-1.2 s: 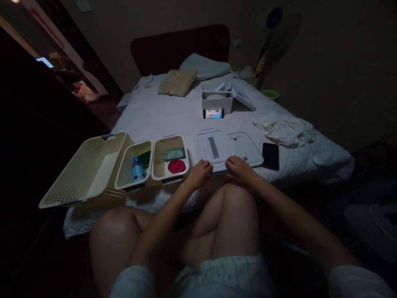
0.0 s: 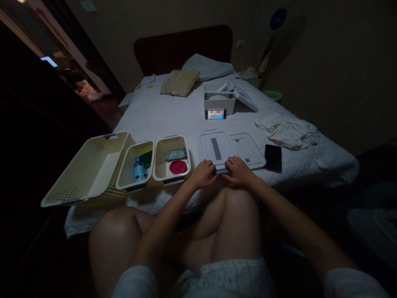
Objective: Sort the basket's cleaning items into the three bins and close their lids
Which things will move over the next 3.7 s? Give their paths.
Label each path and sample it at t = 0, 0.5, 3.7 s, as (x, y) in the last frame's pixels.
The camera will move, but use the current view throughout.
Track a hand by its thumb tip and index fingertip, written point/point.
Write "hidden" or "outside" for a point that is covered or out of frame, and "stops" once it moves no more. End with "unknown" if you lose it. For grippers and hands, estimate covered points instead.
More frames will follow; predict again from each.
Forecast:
left hand: (217, 177)/(215, 173) (214, 152)/(212, 154) (210, 162)/(210, 162)
right hand: (224, 175)/(227, 168) (231, 167)/(243, 164) (228, 133)/(229, 131)

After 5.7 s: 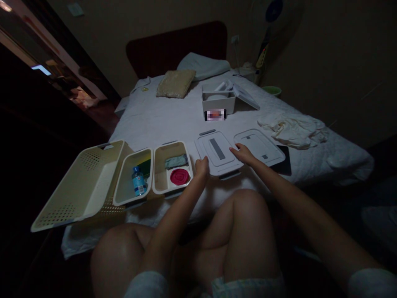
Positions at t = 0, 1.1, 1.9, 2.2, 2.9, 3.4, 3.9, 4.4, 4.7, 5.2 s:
right hand: (230, 148)/(231, 147) (236, 176)/(229, 168) (236, 176)/(234, 169) (234, 177)/(234, 169) (233, 176)/(233, 169) (233, 176)/(233, 169) (234, 175)/(232, 170) (240, 160)/(241, 154) (235, 152)/(236, 149) (234, 153)/(235, 156)

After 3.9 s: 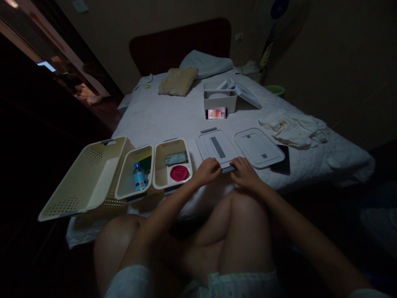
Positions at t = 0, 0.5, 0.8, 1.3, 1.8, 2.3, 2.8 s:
plastic bin with white lid: (218, 151) (218, 151) (218, 150) (218, 150) (215, 146) (212, 145) (218, 140)
left hand: (222, 169)/(220, 170) (212, 163)/(207, 152) (212, 163)/(209, 161) (212, 165)/(211, 162) (208, 158)/(209, 158) (204, 155)/(204, 155) (211, 152)/(211, 152)
right hand: (233, 173)/(230, 167) (239, 158)/(240, 153) (234, 150)/(236, 148) (233, 151)/(234, 154) (230, 145)/(233, 152) (226, 143)/(227, 147) (233, 139)/(233, 143)

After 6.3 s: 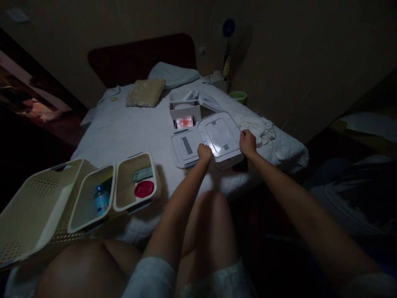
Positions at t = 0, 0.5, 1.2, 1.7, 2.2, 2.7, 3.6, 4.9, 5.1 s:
white lid with grey handle: (221, 137) (163, 147) (123, 176) (125, 175) (117, 164) (110, 179) (122, 181) (112, 183) (117, 175)
cream bin with red and green cloths: (136, 183) (136, 183) (136, 183) (136, 183) (136, 183) (136, 183) (136, 183) (140, 174) (146, 168)
left hand: (206, 146)/(207, 145) (146, 161)/(146, 159) (104, 189)/(104, 188) (105, 189)/(104, 187) (105, 187)/(105, 184) (99, 179)/(100, 179) (91, 188)/(96, 186) (88, 190)/(93, 186) (94, 184)/(101, 179)
right hand: (243, 133)/(239, 133) (183, 144)/(182, 144) (137, 175)/(143, 168) (137, 183)/(143, 171) (129, 172)/(130, 158) (114, 202)/(105, 197) (141, 171)/(144, 167) (157, 169)/(158, 168) (165, 163)/(166, 161)

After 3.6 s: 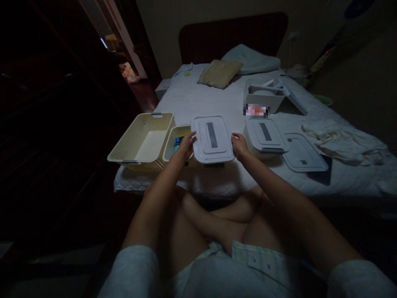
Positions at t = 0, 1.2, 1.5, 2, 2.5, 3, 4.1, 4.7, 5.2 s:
white lid with grey handle: (212, 138) (201, 137) (208, 133) (213, 137) (220, 137) (225, 140) (227, 146) (226, 146) (223, 146)
cream bin with red and green cloths: (213, 165) (224, 138) (237, 134) (235, 155) (228, 167) stops
left hand: (197, 133)/(198, 134) (188, 135)/(188, 134) (194, 132)/(196, 131) (198, 135)/(201, 134) (205, 134)/(206, 134) (212, 137)/(211, 139) (209, 144)/(211, 145) (207, 142)/(210, 142) (204, 143)/(206, 142)
right hand: (230, 136)/(230, 134) (235, 141)/(234, 141) (248, 138)/(247, 138) (241, 149)/(240, 148) (244, 134)/(240, 137) (241, 139)/(238, 137) (242, 144)/(242, 140) (242, 143)/(242, 141) (241, 142)/(239, 141)

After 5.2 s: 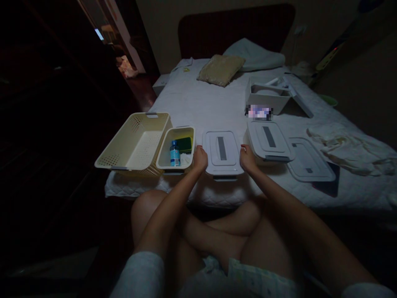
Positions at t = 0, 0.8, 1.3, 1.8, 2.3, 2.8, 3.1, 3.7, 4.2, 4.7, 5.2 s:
left hand: (201, 148)/(204, 147) (202, 149)/(205, 147) (214, 153)/(212, 150) (219, 182)/(219, 171) (223, 181)/(219, 173) (222, 182)/(218, 173) (221, 181)/(218, 174) (222, 180)/(220, 173) (223, 180)/(219, 174) (210, 152)/(207, 146) (210, 153)/(210, 154)
right hand: (242, 147)/(240, 146) (243, 150)/(241, 145) (237, 170)/(234, 165) (234, 182)/(234, 170) (236, 179)/(236, 170) (235, 181)/(235, 171) (234, 181)/(235, 173) (234, 180)/(237, 173) (233, 179)/(236, 173) (243, 155)/(246, 151) (239, 154)/(238, 153)

